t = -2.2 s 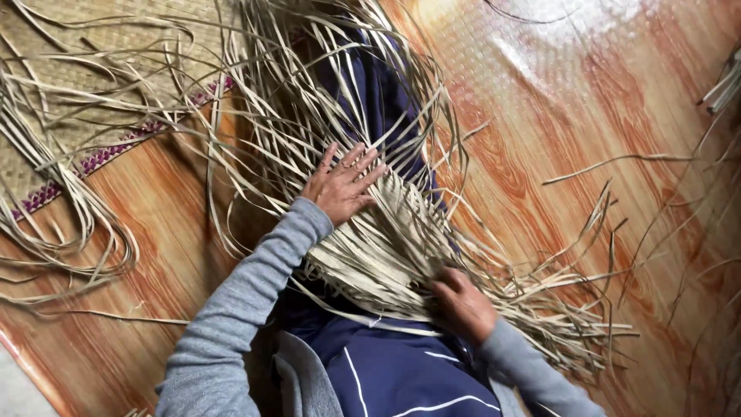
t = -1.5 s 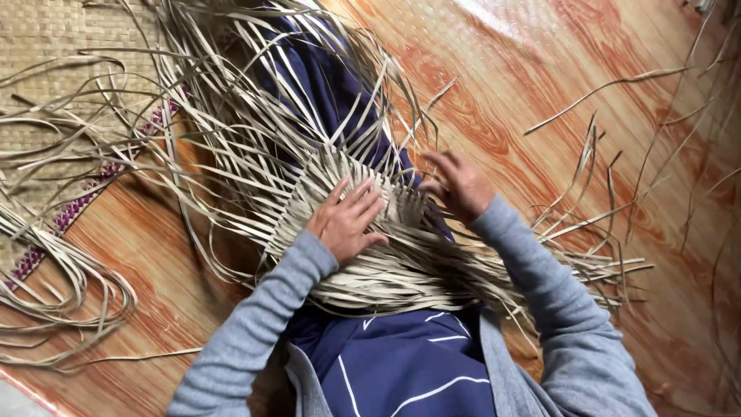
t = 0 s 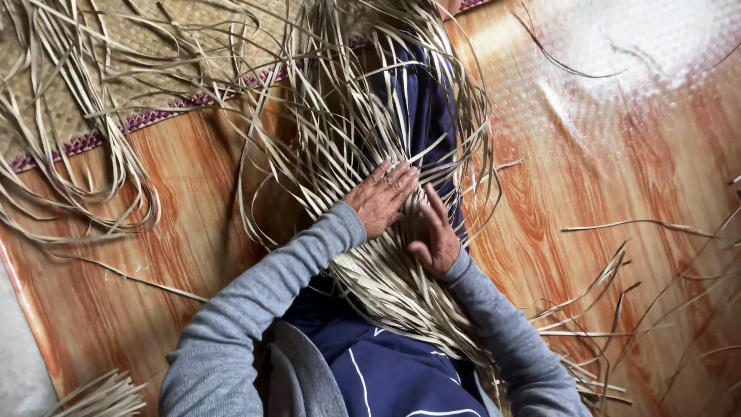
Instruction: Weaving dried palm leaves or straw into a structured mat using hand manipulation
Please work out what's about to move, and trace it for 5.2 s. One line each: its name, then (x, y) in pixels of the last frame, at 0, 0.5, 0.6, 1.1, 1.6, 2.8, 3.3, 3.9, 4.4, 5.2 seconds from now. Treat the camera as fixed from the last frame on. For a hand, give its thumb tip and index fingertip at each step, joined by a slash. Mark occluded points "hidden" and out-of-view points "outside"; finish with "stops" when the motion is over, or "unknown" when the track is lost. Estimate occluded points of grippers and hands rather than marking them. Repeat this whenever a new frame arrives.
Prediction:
left hand: (404, 215)/(417, 179) (399, 178)/(408, 160) (402, 188)/(406, 163) (397, 245)/(393, 224) (366, 229)/(370, 223) (340, 207)/(331, 224) (350, 202)/(333, 208) (348, 204)/(355, 198) (353, 195)/(367, 188) (374, 189)/(381, 180)
right hand: (409, 247)/(416, 200) (390, 270)/(384, 223) (391, 270)/(382, 226) (407, 234)/(402, 188) (383, 224)/(382, 180) (380, 235)/(375, 207) stops

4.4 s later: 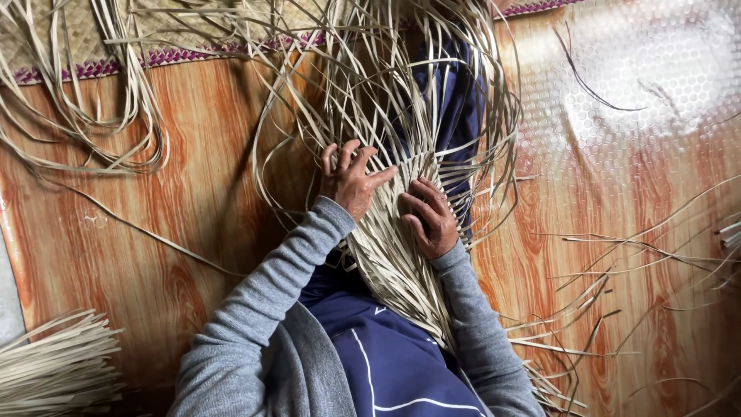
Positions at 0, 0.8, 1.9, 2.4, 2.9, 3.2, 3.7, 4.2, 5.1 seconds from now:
partly woven palm-leaf mat with long loose strands: (394, 212) (397, 214) (390, 209) (399, 197) (400, 193) (408, 182) (418, 188) (406, 185) (402, 175)
left hand: (374, 173)/(391, 169) (396, 172)/(407, 164) (318, 186)/(323, 173) (388, 216)/(390, 188) (348, 230)/(334, 198) (368, 239)/(347, 204) (399, 276)/(367, 242) (325, 202)/(302, 198) (370, 203)/(371, 174)
right hand: (405, 216)/(402, 194) (405, 215)/(403, 194) (411, 224)/(408, 191) (408, 276)/(410, 202) (418, 220)/(406, 206) (428, 191)/(424, 183) (444, 192)/(442, 184) (426, 199)/(420, 186) (394, 216)/(384, 204)

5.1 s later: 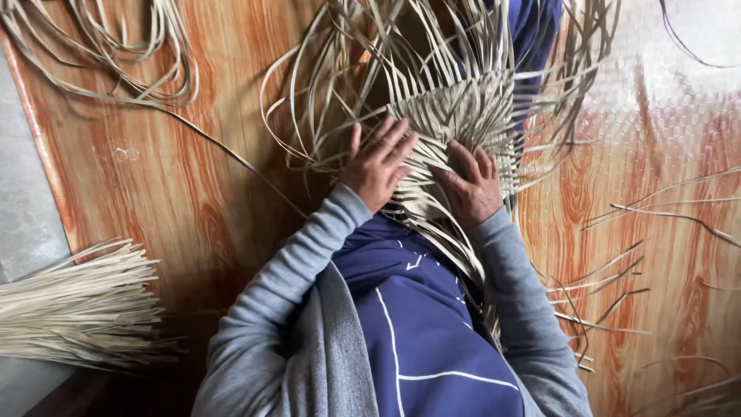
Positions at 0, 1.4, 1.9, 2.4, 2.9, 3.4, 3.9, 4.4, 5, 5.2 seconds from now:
left hand: (413, 167)/(418, 134) (392, 193)/(380, 194) (389, 184)/(379, 187) (375, 203)/(369, 192) (400, 215)/(394, 205) (397, 205)/(396, 202) (395, 204)/(402, 203) (398, 205)/(399, 195) (398, 213)/(401, 185) (395, 214)/(403, 178)
right hand: (436, 183)/(427, 169) (434, 198)/(433, 159) (420, 208)/(424, 152) (424, 211)/(426, 156) (438, 200)/(432, 161) (441, 196)/(434, 161) (442, 195)/(435, 162) (441, 198)/(435, 164) stops

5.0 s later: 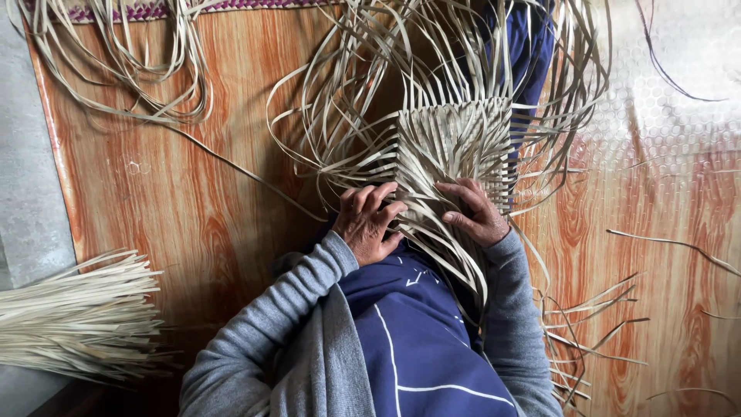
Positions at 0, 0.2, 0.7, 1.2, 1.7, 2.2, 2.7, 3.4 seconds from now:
partly woven palm-leaf mat with long loose strands: (452, 166) (451, 168) (452, 174) (455, 172) (454, 176) stops
left hand: (400, 231)/(403, 203) (397, 231)/(405, 196) (396, 233)/(408, 196) (408, 237)/(410, 194) (418, 221)/(410, 174) (423, 203)/(414, 160) (419, 185)/(413, 150) (418, 106)/(378, 123)
right hand: (442, 219)/(438, 186) (441, 220)/(438, 188) (442, 222)/(437, 188) (443, 222)/(439, 189) (442, 225)/(438, 192) (443, 225)/(440, 192) (444, 227)/(443, 195) (460, 292)/(514, 231)

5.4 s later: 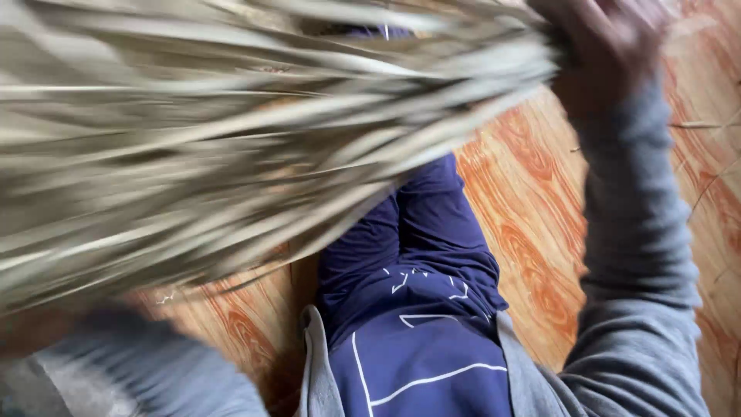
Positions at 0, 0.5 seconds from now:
partly woven palm-leaf mat with long loose strands: (266, 127) (429, 181)
right hand: (551, 26)/(546, 15) (589, 187)/(591, 157)

